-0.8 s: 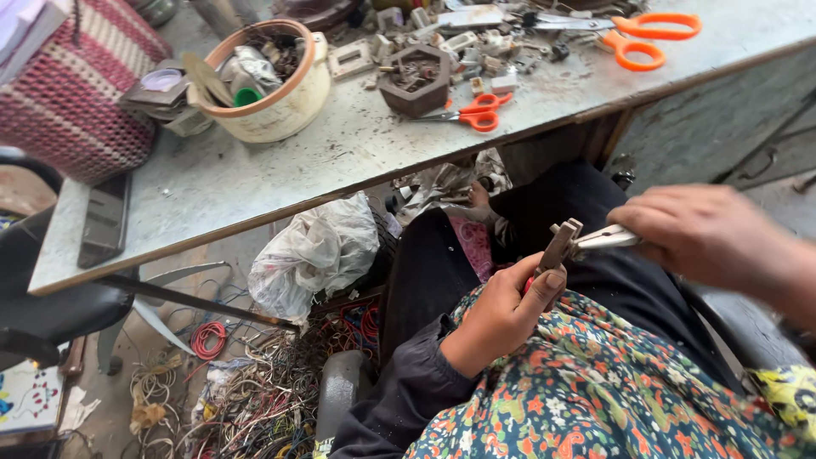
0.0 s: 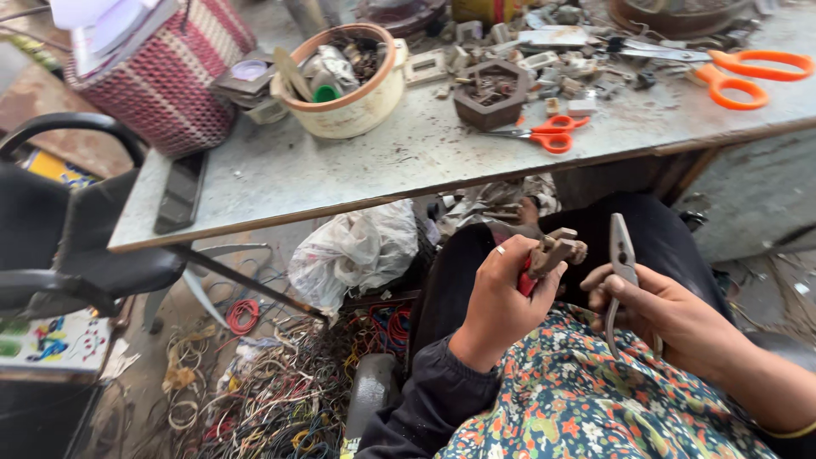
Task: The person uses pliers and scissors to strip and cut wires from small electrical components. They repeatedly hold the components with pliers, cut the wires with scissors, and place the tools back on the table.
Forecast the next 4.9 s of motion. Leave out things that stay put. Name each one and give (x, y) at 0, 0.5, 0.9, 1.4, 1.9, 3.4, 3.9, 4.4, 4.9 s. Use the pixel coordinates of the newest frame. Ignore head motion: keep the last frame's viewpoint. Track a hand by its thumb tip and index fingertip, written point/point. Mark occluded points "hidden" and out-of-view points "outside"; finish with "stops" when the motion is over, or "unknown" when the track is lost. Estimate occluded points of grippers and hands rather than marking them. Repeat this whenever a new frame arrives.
red-handled pliers: (537, 268) (491, 261) (463, 274) (466, 282) (510, 288) (435, 264) (452, 260) (543, 292) (547, 328)
silver needle-nose pliers: (624, 268) (535, 336) (532, 298) (540, 250) (577, 249) (525, 289) (544, 288) (609, 309) (614, 349)
small electrical component: (569, 247) (521, 248) (495, 261) (503, 263) (551, 272) (406, 222) (423, 217) (543, 245) (557, 291)
left hand: (560, 268)/(546, 254) (489, 262)/(486, 244) (451, 277)/(453, 255) (447, 290)/(451, 258) (489, 291)/(498, 257) (446, 251)/(458, 262) (469, 262)/(469, 275) (553, 334)/(535, 332) (542, 372)/(528, 366)
right hand: (614, 283)/(589, 288) (549, 350)/(535, 355) (548, 308)/(524, 317) (555, 266)/(522, 261) (585, 262)/(552, 255) (522, 305)/(505, 298) (559, 302)/(541, 311) (631, 331)/(591, 320) (639, 367)/(599, 377)

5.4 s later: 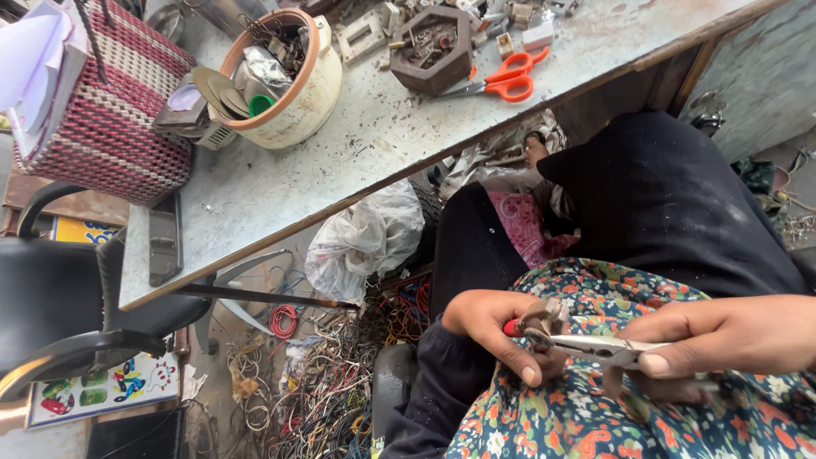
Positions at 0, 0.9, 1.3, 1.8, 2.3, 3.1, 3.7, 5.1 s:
red-handled pliers: (523, 326) (530, 242) (547, 244) (545, 237) (553, 235) (578, 252) (567, 253) (579, 256)
silver needle-nose pliers: (615, 351) (633, 223) (645, 233) (654, 226) (656, 214) (666, 212) (637, 203) (636, 208)
small electrical component: (539, 334) (561, 225) (589, 218) (591, 216) (599, 219) (614, 210) (584, 203) (597, 215)
left hand: (533, 383)/(529, 366) (568, 245)/(555, 236) (582, 247)/(554, 250) (562, 236)/(547, 230) (546, 240)/(543, 222) (617, 300)/(592, 287) (603, 302)/(581, 286) (623, 291)/(589, 288)
right hand: (642, 362)/(617, 389) (648, 255)/(630, 238) (655, 260)/(623, 239) (668, 254)/(625, 232) (679, 234)/(631, 223) (683, 236)/(654, 197) (681, 232)/(640, 174) (635, 230)/(648, 204)

